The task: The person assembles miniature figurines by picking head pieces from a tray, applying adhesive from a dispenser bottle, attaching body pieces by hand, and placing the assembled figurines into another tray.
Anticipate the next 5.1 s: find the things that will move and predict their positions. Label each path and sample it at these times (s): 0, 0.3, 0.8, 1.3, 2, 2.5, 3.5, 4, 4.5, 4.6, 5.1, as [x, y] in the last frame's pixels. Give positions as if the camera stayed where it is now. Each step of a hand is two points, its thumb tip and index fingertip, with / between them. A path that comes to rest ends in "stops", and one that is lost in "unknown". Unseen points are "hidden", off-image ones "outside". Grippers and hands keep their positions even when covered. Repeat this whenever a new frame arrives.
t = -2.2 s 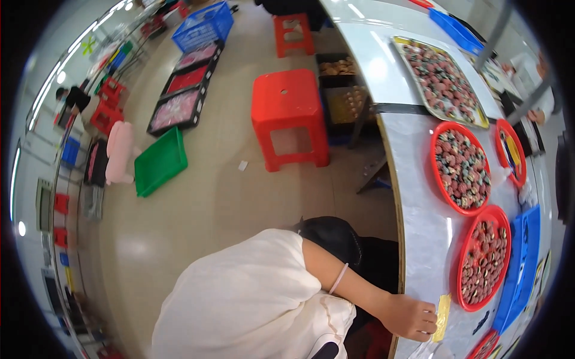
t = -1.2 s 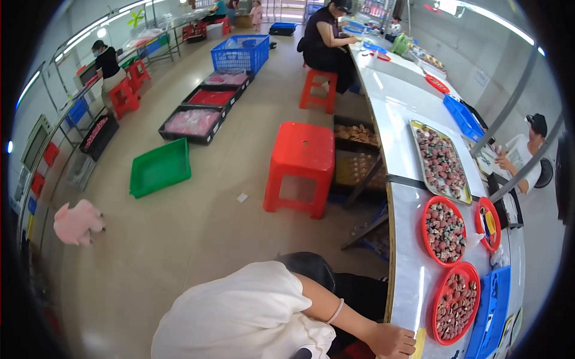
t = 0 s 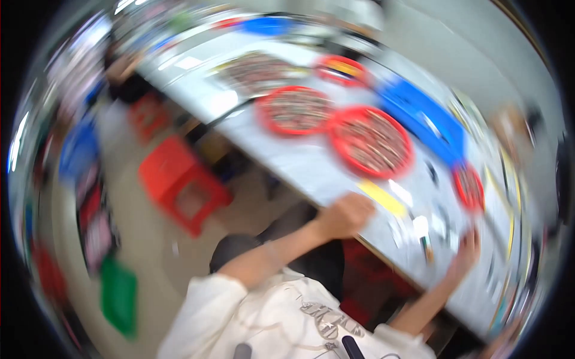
white glue bottle with blue needle tip: [420, 226] [420, 226] [420, 226] [420, 226] [420, 226] [420, 226] [420, 220] [420, 216] [416, 210] [417, 212] [437, 213]
left hand: [363, 217]/[368, 213] [358, 213]/[370, 211] [363, 137]/[371, 130] [373, 154]/[380, 149] [372, 152]/[373, 149] [376, 153]/[379, 149] [382, 192]/[384, 191] stops
right hand: [472, 230]/[473, 223] [489, 234]/[490, 231] [487, 215]/[486, 214] [454, 266]/[454, 264] [448, 247]/[446, 244] [434, 227]/[438, 220] [429, 214]/[425, 214] [433, 210]/[425, 211] [418, 217]/[426, 206] [420, 219]/[427, 207] [438, 220]/[446, 215]

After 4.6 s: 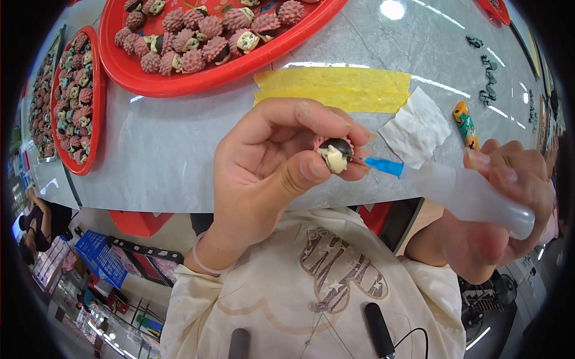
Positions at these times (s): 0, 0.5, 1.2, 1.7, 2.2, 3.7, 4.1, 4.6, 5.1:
white glue bottle with blue needle tip: [467, 195] [485, 78] [459, 74] stops
pink-haired figurine head: [334, 153] [341, 156] [322, 156] [349, 190] [388, 209] hidden hidden hidden hidden
small gray-blue figurine body: hidden hidden [491, 102] [500, 148] [422, 210] hidden hidden hidden hidden
left hand: [325, 167]/[325, 114] [335, 167]/[327, 119] [320, 159]/[310, 129] [342, 206]/[339, 155] [391, 233]/[376, 162] unknown
right hand: [471, 264]/[501, 166] [492, 100]/[503, 82] [487, 110]/[498, 93] [514, 154]/[503, 131] [422, 235]/[443, 196] [466, 191]/[458, 144] [460, 156]/[457, 141] [476, 139]/[473, 127] [467, 100]/[480, 76]

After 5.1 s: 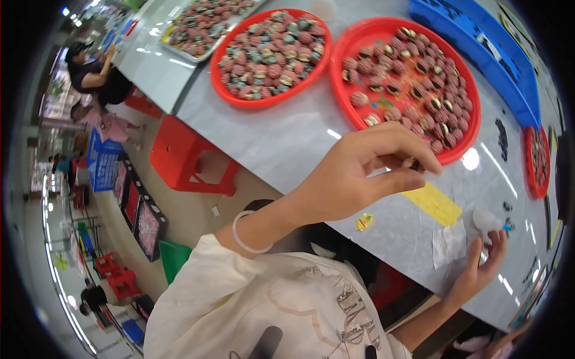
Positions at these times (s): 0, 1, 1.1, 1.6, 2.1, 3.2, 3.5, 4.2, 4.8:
white glue bottle with blue needle tip: [489, 223] [485, 267] [484, 269] [477, 276] [473, 273] [479, 277] [468, 295] [487, 225] [486, 224]
pink-haired figurine head: [412, 165] [425, 235] [422, 238] [428, 245] [428, 247] [429, 252] [431, 253] [422, 249] [428, 249]
left hand: [420, 189]/[430, 169] [420, 247]/[427, 223] [416, 258]/[426, 228] [428, 254]/[426, 232] [431, 255]/[429, 230] [433, 258]/[426, 234] [433, 260]/[427, 235] [421, 253]/[419, 236] [427, 253]/[425, 236]
right hand: [485, 243]/[500, 233] [485, 283]/[490, 250] [486, 287]/[490, 252] [483, 293]/[485, 261] [479, 294]/[484, 263] [479, 312]/[491, 273] [454, 331]/[483, 291] [474, 229]/[494, 221] [496, 267]/[499, 257]

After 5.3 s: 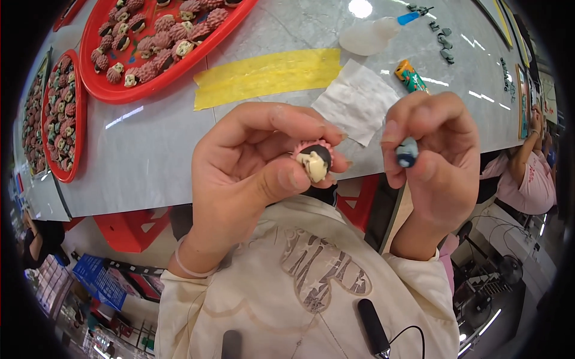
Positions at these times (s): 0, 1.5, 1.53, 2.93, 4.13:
white glue bottle with blue needle tip: [370, 36] [370, 36] [370, 36] [372, 36] [396, 153]
pink-haired figurine head: [314, 162] [266, 170] [255, 170] hidden hidden
small gray-blue figurine body: [407, 153] [313, 160] [302, 161] hidden hidden
left hand: [313, 169]/[302, 122] [275, 199]/[279, 125] [260, 200]/[264, 128] [115, 79]/[113, 58] [238, 180]/[260, 130]
right hand: [432, 170]/[415, 124] [328, 169]/[328, 151] [324, 172]/[326, 151] [381, 41]/[379, 10] [465, 198]/[431, 95]

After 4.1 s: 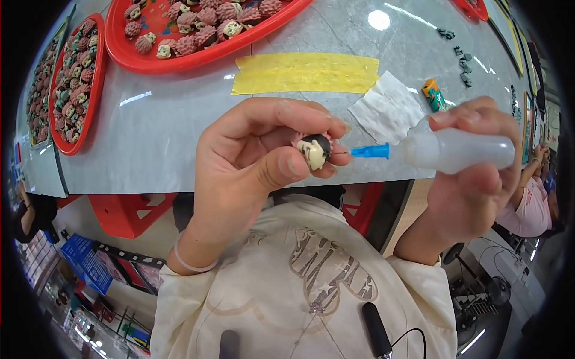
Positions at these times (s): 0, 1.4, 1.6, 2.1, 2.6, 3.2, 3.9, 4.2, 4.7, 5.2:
white glue bottle with blue needle tip: [454, 150] [409, 47] [409, 47] [409, 47] [409, 47] [409, 47] [409, 47] [409, 47] [405, 55] [474, 144]
pink-haired figurine head: [314, 150] [298, 128] [307, 130] [357, 160] [348, 173] [353, 156] hidden hidden hidden hidden
pink-haired figurine head: hidden hidden hidden hidden hidden hidden hidden hidden [258, 90] [323, 137]
small gray-blue figurine body: hidden [460, 69] [478, 90] [462, 142] [373, 178] [370, 165] hidden hidden hidden hidden
left hand: [304, 160]/[309, 119] [283, 127]/[284, 104] [295, 133]/[296, 104] [356, 166]/[348, 128] [348, 187]/[330, 129] [359, 196]/[340, 134] unknown
right hand: [490, 195]/[462, 111] [463, 79]/[468, 67] [483, 99]/[482, 79] [482, 157]/[473, 126] [367, 196]/[404, 174] [361, 179]/[387, 165] [438, 145]/[437, 112] [452, 131]/[450, 113] [416, 77]/[418, 53] [483, 197]/[477, 117]

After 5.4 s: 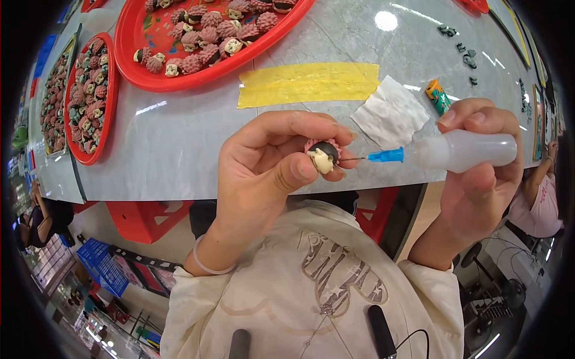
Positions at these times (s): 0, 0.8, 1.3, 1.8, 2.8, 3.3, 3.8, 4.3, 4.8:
white glue bottle with blue needle tip: [462, 151] [492, 137] [413, 59] stops
pink-haired figurine head: [323, 155] [324, 152] [298, 153] [317, 147] [349, 181] [349, 184] [349, 158] hidden hidden
small gray-blue figurine body: [473, 81] [473, 81] [475, 91] [476, 103] [384, 189] [369, 185] [367, 170] hidden hidden
left hand: [308, 170]/[327, 124] [315, 166]/[331, 123] [288, 162]/[287, 127] [306, 155]/[308, 124] [343, 194]/[337, 137] [349, 220]/[334, 164] [356, 194]/[343, 132] [74, 91]/[66, 80] [79, 87]/[76, 79]
right hand: [483, 209]/[473, 121] [494, 177]/[502, 114] [456, 81]/[466, 61] [489, 111]/[483, 90] [382, 214]/[412, 172] [370, 186]/[391, 181] [365, 185]/[389, 169] [392, 188]/[405, 145] [398, 149]/[402, 129]

